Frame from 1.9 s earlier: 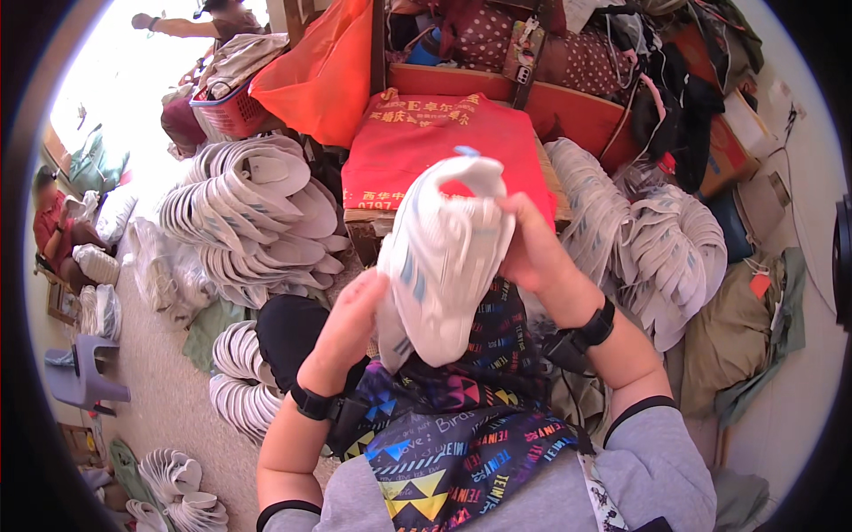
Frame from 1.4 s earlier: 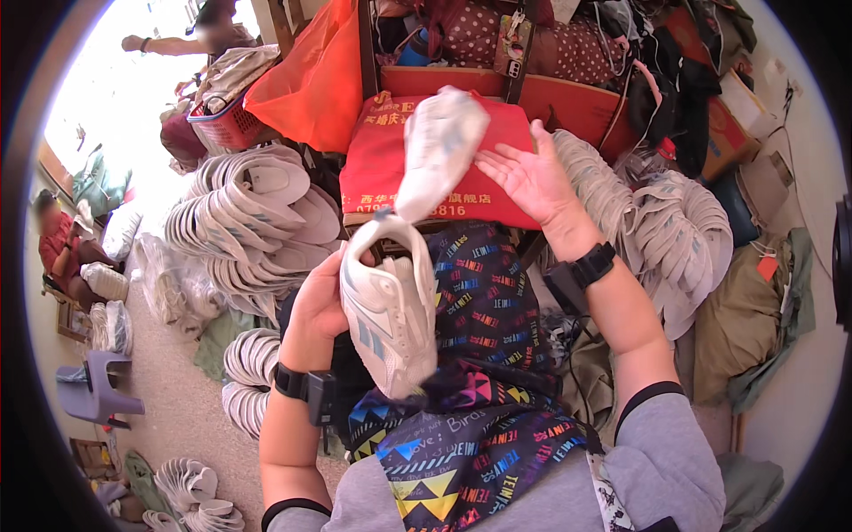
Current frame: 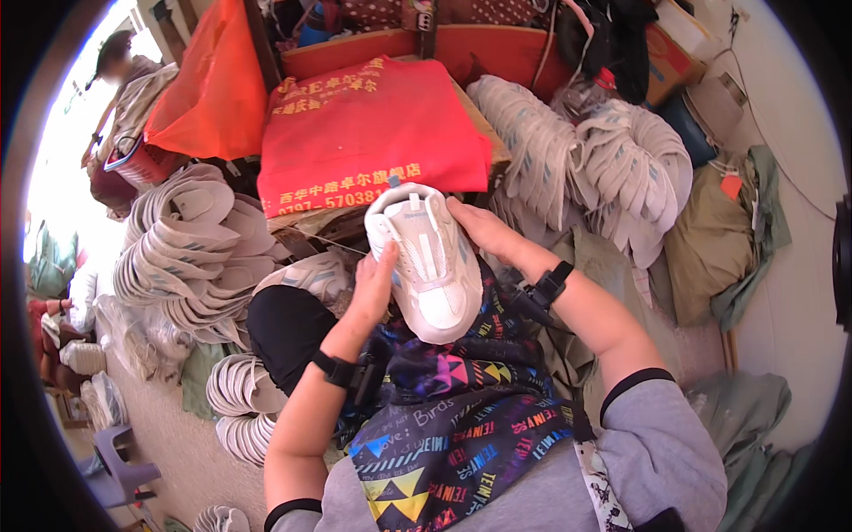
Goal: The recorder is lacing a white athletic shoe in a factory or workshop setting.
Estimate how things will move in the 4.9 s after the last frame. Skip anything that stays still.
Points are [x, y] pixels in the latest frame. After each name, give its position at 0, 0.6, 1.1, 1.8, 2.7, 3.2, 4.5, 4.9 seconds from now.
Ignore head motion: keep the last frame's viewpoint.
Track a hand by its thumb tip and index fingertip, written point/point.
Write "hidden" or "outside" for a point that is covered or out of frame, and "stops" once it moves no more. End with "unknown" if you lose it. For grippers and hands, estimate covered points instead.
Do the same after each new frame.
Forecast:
gray-green woven sack: [602, 286] [611, 316] [638, 368] [650, 352] stops
light blue shoelace: hidden hidden hidden hidden hidden hidden [569, 318] [553, 268]
left hand: [389, 245]/[398, 248] [364, 282]/[357, 265] [351, 275]/[352, 269] [341, 284]/[345, 282] [330, 276]/[335, 276] [323, 293]/[328, 294] [325, 293]/[332, 291] [385, 264]/[392, 245]
right hand: [452, 197]/[441, 221] [536, 322]/[542, 309] [678, 393]/[679, 394] [592, 331]/[592, 331] [549, 458]/[550, 464] [559, 332]/[562, 334] [577, 311]/[576, 311] [561, 252]/[554, 253]

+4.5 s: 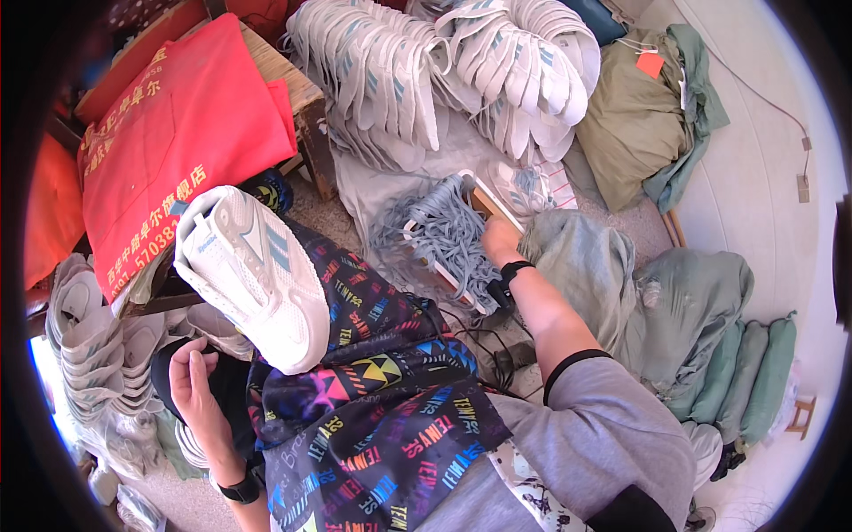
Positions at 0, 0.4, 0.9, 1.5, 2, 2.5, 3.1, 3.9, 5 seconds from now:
light blue shoelace: [482, 239] [431, 210] [297, 232] [282, 313] [196, 213] [213, 198] [236, 190] [286, 266] [283, 276]
left hand: [193, 352]/[200, 343] [195, 339]/[197, 306] [215, 331]/[240, 341] [266, 333]/[284, 331] [208, 231]/[196, 219] [202, 232]/[194, 216] [242, 280]/[243, 249] [256, 317]/[241, 287] [176, 508]/[179, 506]
right hand: [489, 230]/[488, 229] [436, 189]/[428, 189] [428, 121]/[418, 108] [325, 221]/[291, 208] [207, 214]/[210, 204] [221, 190]/[218, 182] [229, 174]/[228, 173] [281, 273]/[285, 261] [344, 261]/[348, 252]

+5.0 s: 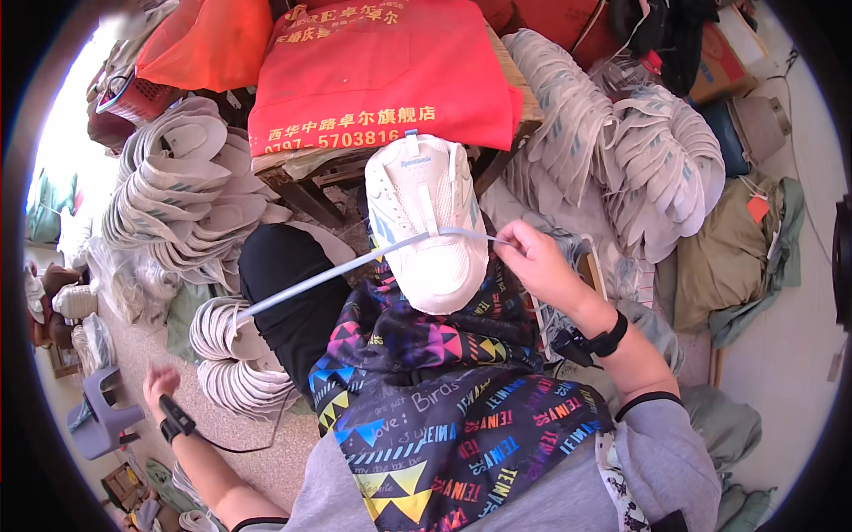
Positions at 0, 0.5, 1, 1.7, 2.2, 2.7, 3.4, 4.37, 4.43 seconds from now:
light blue shoelace: [419, 237] [446, 233] [442, 229] [440, 229] [432, 232] [428, 241] [428, 233] [439, 229] [439, 227]
left hand: [148, 361]/[152, 362] [153, 399]/[160, 398] [191, 286]/[192, 275] [409, 232]/[413, 250] [409, 233]/[414, 254] [409, 238]/[419, 209] [406, 237]/[398, 228] [431, 189]/[427, 195] [430, 187]/[430, 194]
right hand: [499, 251]/[503, 247] [644, 281]/[641, 275] [622, 290]/[620, 290] [466, 229]/[470, 241] [465, 229]/[474, 224] [472, 227]/[464, 217] [471, 233]/[451, 208] [452, 215]/[462, 214] [454, 212]/[461, 212]

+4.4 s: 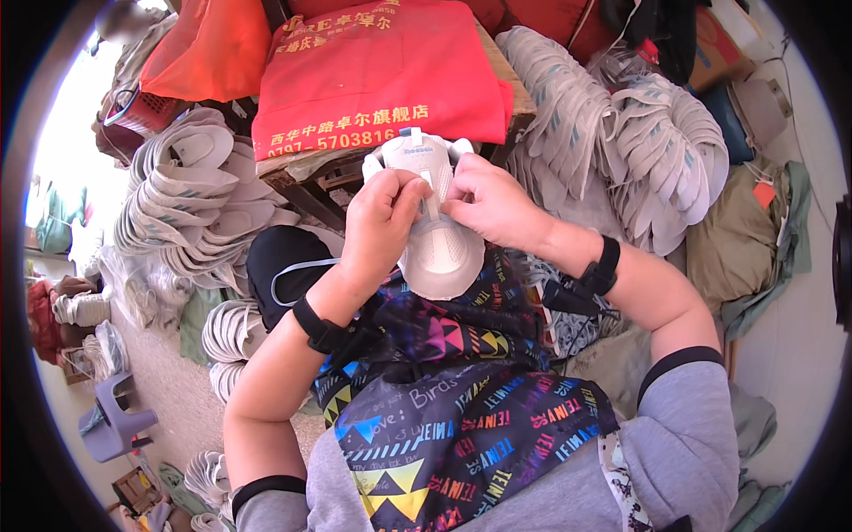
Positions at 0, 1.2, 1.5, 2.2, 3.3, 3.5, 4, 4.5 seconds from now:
white shoe upper with blue stripes: [431, 215] [415, 220] [399, 213] [415, 220] [418, 221] [415, 218] [421, 219] [427, 220]
light blue shoelace: [431, 223] [445, 158] [501, 206] [405, 216] [358, 207] [353, 184] [421, 212] [436, 214]
left hand: [419, 184]/[420, 192] [400, 152]/[433, 152] [462, 261]/[481, 285] [393, 255]/[384, 260] unknown

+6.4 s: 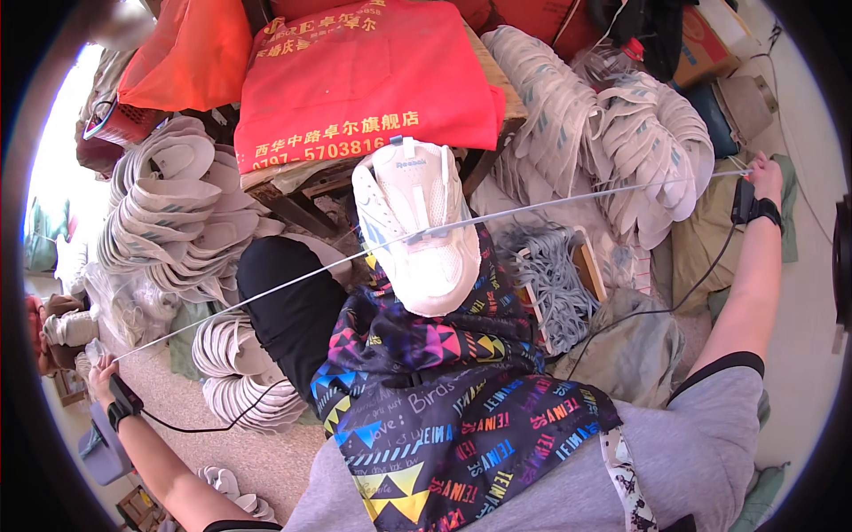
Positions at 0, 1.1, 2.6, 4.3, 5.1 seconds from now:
light blue shoelace: [426, 234] [417, 231] [406, 235] [372, 112] [403, 223]
left hand: [114, 357]/[113, 363] [379, 234]/[389, 253] [383, 234]/[374, 226] [394, 216]/[393, 214] [250, 24]/[256, 127]
right hand: [739, 140]/[736, 133] [447, 222]/[453, 229] [425, 214]/[434, 204] outside [447, 227]/[445, 232]

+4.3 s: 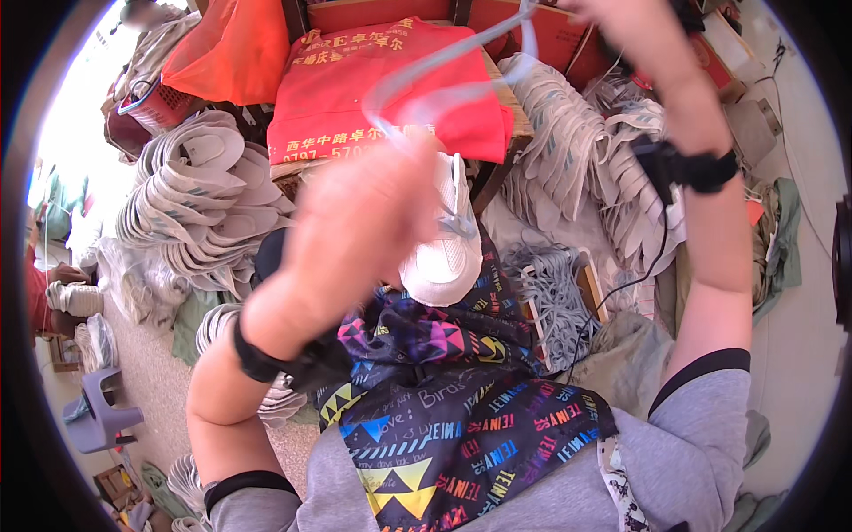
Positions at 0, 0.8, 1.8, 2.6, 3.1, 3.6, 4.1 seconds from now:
light blue shoelace: [419, 106] [433, 214] [424, 197] [381, 189] [433, 224] stops
left hand: [432, 197]/[430, 196] [331, 6]/[327, 92] outside/[382, 71] [195, 126]/[213, 112] [134, 262]/[133, 255] [165, 250]/[167, 237] [369, 206]/[387, 204]
right hand: outside [470, 231]/[468, 236] [433, 237]/[445, 215] [463, 194]/[459, 214] [569, 115]/[563, 118] [741, 192]/[738, 183] [497, 189]/[488, 185]

